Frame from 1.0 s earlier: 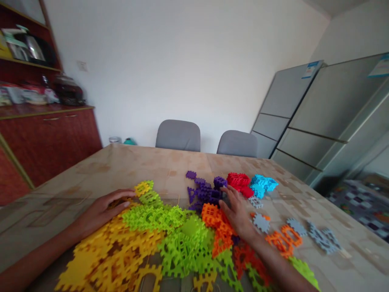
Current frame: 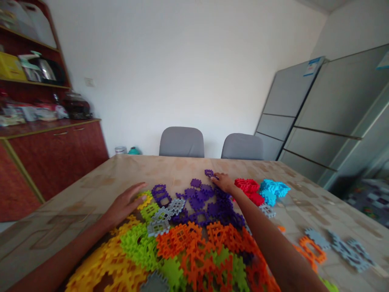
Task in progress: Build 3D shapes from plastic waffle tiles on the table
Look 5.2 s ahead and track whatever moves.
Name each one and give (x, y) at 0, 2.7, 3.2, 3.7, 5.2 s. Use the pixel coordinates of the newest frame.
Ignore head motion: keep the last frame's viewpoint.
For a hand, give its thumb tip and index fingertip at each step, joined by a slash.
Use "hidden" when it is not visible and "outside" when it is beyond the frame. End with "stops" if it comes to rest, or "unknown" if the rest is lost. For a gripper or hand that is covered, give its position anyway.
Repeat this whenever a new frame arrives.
light blue square window tile: hidden (181, 241) (197, 248) stops
left hand: (146, 196)/(146, 186) (146, 198)/(148, 196) (147, 198)/(150, 187) (149, 202)/(154, 193) (149, 202)/(152, 194)
right hand: (211, 179)/(212, 174) (186, 228)/(182, 216) (212, 183)/(212, 179) unknown

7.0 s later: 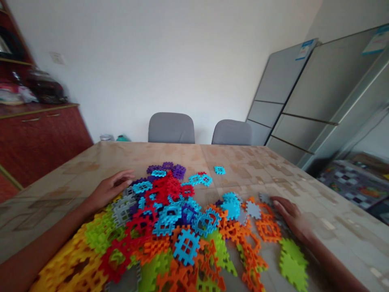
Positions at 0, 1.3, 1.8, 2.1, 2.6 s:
pile of colorful plastic waffle tiles: (167, 231) (154, 230) (138, 237) (139, 233) (152, 230)
light blue square window tile: (187, 246) (192, 247) (185, 256) (186, 255) (189, 255)
light blue solid square tile: (232, 204) (170, 198) (51, 276) (51, 276) hidden
right hand: (274, 201)/(270, 200) (181, 182)/(179, 181) (105, 213)/(101, 210) (196, 234)/(185, 207) outside/(215, 248)

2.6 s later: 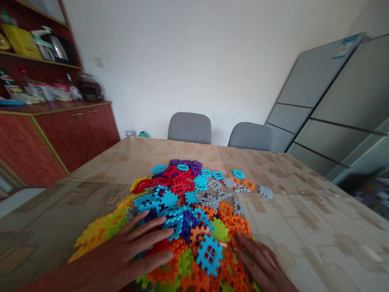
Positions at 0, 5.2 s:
pile of colorful plastic waffle tiles: (176, 223) (147, 225)
right hand: outside/(237, 253) (203, 227)/(194, 214)

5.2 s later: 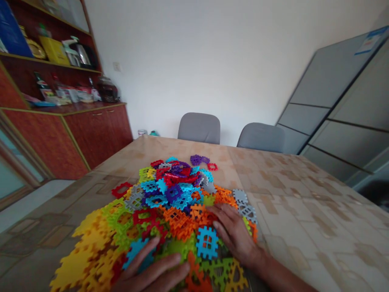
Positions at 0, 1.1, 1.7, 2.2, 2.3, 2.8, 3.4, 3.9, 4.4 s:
pile of colorful plastic waffle tiles: (167, 215) (167, 215) (166, 214) (169, 211) (168, 212) (169, 215) (166, 219) (161, 221) (161, 221)
light blue square window tile: (207, 243) (208, 229) (212, 220) (209, 209) (209, 215) (209, 215) (210, 228) (211, 247) (211, 247)
light blue solid square tile: hidden hidden (139, 240) (143, 246) (143, 247) (141, 268) outside stops
right hand: (216, 222)/(208, 209) outside/(184, 264) outside/(194, 271) (207, 260)/(198, 227) (222, 216)/(219, 198) (222, 206)/(215, 199) (222, 241)/(212, 229) (231, 249)/(220, 240) (226, 244)/(215, 235)

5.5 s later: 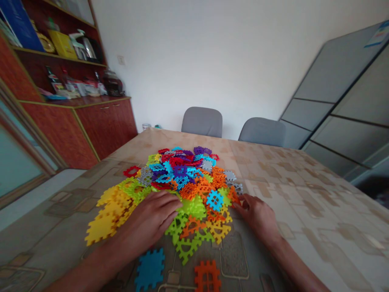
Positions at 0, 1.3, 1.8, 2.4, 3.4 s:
orange square window tile: (190, 191) (179, 203) (176, 206) stops
orange square window tile: hidden hidden hidden (163, 174) (187, 205)
left hand: (178, 211)/(184, 211) (180, 203)/(187, 193) (174, 215)/(186, 190) (163, 181)/(160, 163) (182, 214)/(185, 192)
right hand: (236, 203)/(238, 203) (216, 192)/(212, 187) (216, 198)/(210, 194) (201, 209)/(196, 198) (205, 277)/(209, 265)

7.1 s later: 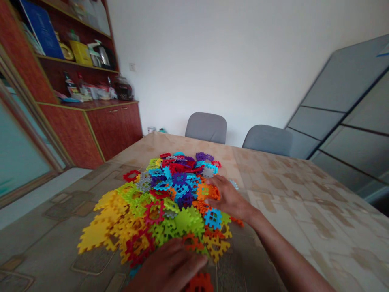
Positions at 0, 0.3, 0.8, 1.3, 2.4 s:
orange square window tile: (207, 192) (203, 262) (201, 279) stops
right hand: (206, 202)/(204, 188) (205, 291)/(200, 249) (206, 289)/(199, 261) (219, 200)/(211, 197) (229, 209)/(228, 207)

